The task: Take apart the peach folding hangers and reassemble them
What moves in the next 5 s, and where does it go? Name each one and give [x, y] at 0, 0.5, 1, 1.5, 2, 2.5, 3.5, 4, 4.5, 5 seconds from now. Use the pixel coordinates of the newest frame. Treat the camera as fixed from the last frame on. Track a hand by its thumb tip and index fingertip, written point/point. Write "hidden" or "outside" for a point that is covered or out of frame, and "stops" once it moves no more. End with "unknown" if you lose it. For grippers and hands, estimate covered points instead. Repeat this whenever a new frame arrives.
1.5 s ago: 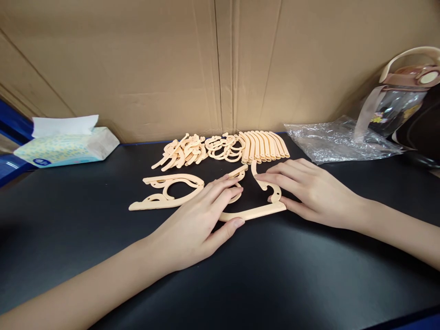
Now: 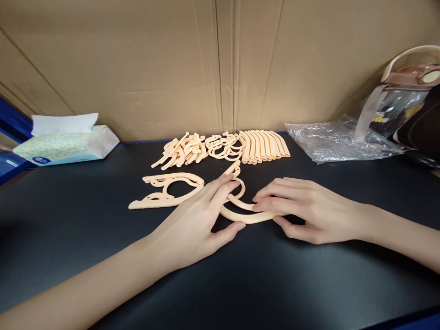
peach folding hanger: [241, 201] [241, 200] [241, 199] [241, 200] [240, 199] [238, 198] [238, 198] [242, 199] [245, 203] [253, 209]
left hand: [240, 222]/[241, 185] [241, 222]/[241, 187] [241, 222]/[242, 187] [241, 221]/[243, 188] [241, 221]/[234, 181] [243, 221]/[236, 183] [239, 218]/[234, 183] [235, 207]/[232, 187] [218, 201]/[235, 186] [225, 203]/[234, 191]
right hand: [277, 215]/[259, 218] [279, 215]/[257, 217] [277, 214]/[255, 214] [274, 215]/[258, 206] [273, 213]/[257, 203] [271, 213]/[258, 202] [274, 212]/[264, 207] [272, 204]/[262, 197] [267, 204]/[257, 188] [270, 205]/[259, 188]

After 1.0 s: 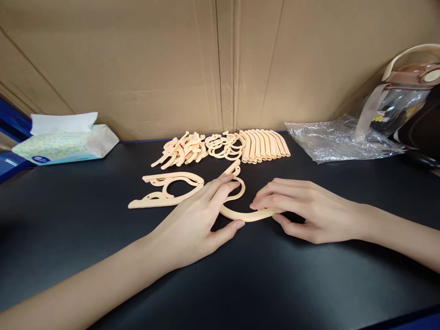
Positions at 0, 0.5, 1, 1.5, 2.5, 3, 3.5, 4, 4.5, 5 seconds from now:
peach folding hanger: [241, 199] [241, 199] [240, 199] [238, 197] [238, 197] [242, 199] [245, 203] [253, 208] [254, 198] [251, 205]
left hand: [241, 221]/[242, 187] [241, 221]/[242, 188] [241, 221]/[234, 181] [243, 220]/[236, 183] [239, 217]/[234, 183] [235, 206]/[232, 187] [218, 200]/[235, 185] [225, 202]/[234, 190] [236, 211]/[236, 185] [244, 228]/[240, 186]
right hand: [277, 213]/[255, 214] [274, 214]/[258, 206] [273, 213]/[257, 203] [271, 212]/[257, 201] [274, 212]/[264, 207] [272, 204]/[262, 197] [267, 204]/[257, 188] [270, 204]/[259, 187] [267, 234]/[251, 176] [275, 220]/[255, 181]

